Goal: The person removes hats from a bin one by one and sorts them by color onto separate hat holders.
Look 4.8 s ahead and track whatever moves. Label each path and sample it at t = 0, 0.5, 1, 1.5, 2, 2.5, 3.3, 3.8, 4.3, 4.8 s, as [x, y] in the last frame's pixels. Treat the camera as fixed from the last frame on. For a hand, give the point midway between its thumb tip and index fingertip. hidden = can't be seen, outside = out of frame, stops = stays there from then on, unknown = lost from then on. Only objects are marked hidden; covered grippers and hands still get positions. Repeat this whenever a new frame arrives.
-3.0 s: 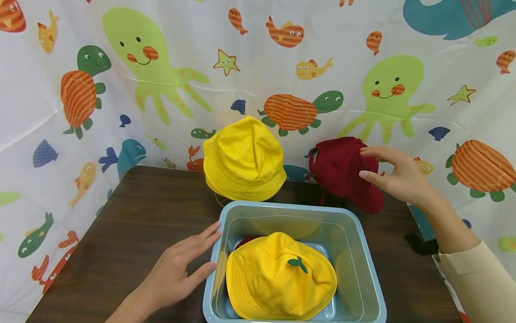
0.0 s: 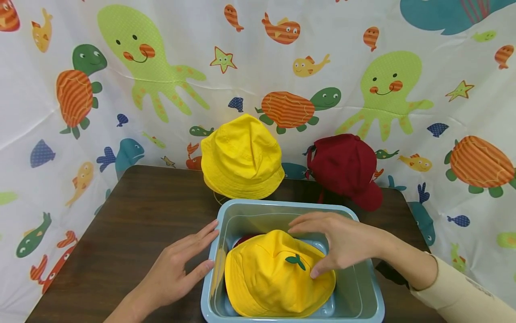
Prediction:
yellow bucket hat with green sprout: [279, 274] [279, 274] [279, 274] [279, 274] [280, 274] [282, 272] [286, 265] [288, 261] [291, 256] [295, 250]
right hand: [282, 251] [279, 253] [277, 258] [277, 253] [280, 251] [284, 245] [295, 238] [304, 231] [310, 222] [310, 214]

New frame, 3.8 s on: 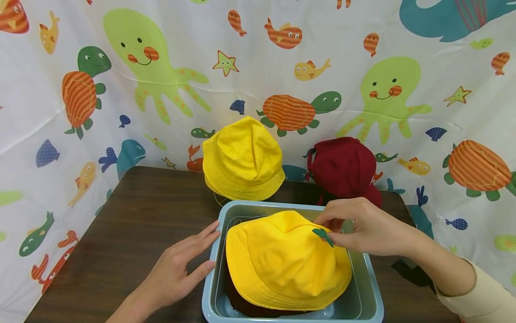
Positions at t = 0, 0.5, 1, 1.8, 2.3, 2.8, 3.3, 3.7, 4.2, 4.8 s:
yellow bucket hat with green sprout: [289, 261] [292, 256] [296, 250] [305, 228] [308, 209] [305, 194] [303, 171] [301, 155] [292, 145] [281, 135]
right hand: [305, 232] [311, 223] [311, 215] [315, 189] [314, 169] [315, 151] [319, 122] [315, 104] [301, 92] [290, 85]

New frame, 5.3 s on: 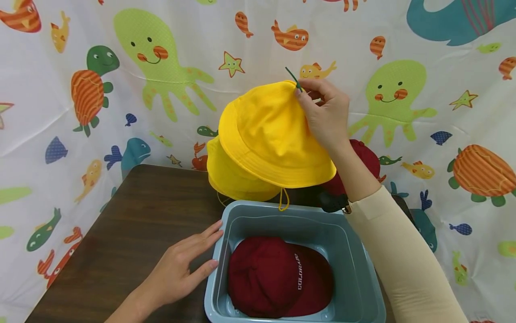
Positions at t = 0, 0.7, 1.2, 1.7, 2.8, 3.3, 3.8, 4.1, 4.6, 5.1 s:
yellow bucket hat with green sprout: [277, 135] [262, 145] [255, 146] [249, 150] [245, 156] stops
right hand: [279, 89] [260, 104] [255, 107] [252, 114] [241, 124] [243, 123] [248, 117] [251, 118] [260, 127] [260, 142]

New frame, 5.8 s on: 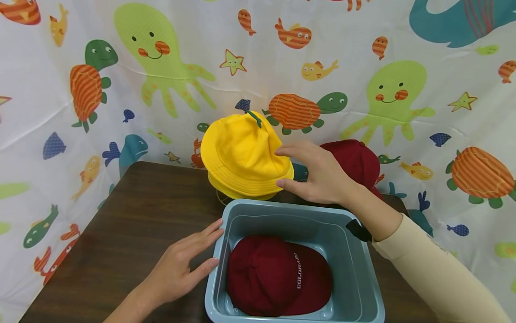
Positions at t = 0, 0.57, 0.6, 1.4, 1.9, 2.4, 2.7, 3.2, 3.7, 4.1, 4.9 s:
right hand: [261, 168] [256, 191] [256, 192] [245, 223] [240, 233] [238, 240] [238, 249] [241, 257] [244, 263] [246, 268] [249, 270]

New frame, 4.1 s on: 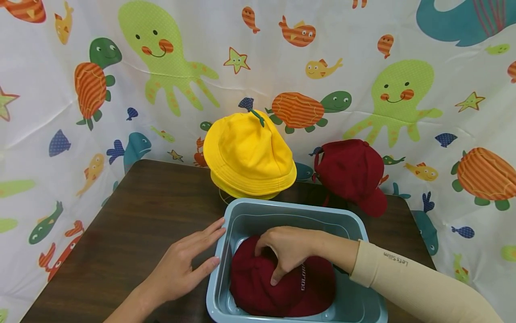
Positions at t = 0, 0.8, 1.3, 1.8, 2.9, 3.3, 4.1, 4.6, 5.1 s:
maroon baseball cap with white lettering: [282, 277] [283, 280] [282, 279] [280, 277] [275, 267] [276, 264] [284, 259] [287, 254] [296, 242]
right hand: [248, 267] [251, 269] [253, 266] [257, 263] [263, 249] [266, 248] [278, 243] [287, 237] [305, 222]

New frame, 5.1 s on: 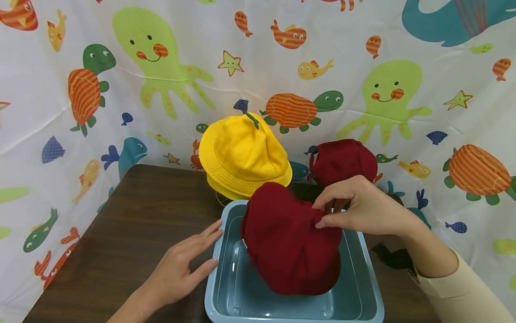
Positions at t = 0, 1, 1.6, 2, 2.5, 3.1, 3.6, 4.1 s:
maroon baseball cap with white lettering: [291, 240] [325, 194] [355, 167] [366, 157] [370, 148] [367, 152] [361, 156] [357, 162]
right hand: [300, 220] [342, 173] [370, 141] [377, 128] [378, 118] [369, 121] [361, 127] [355, 132]

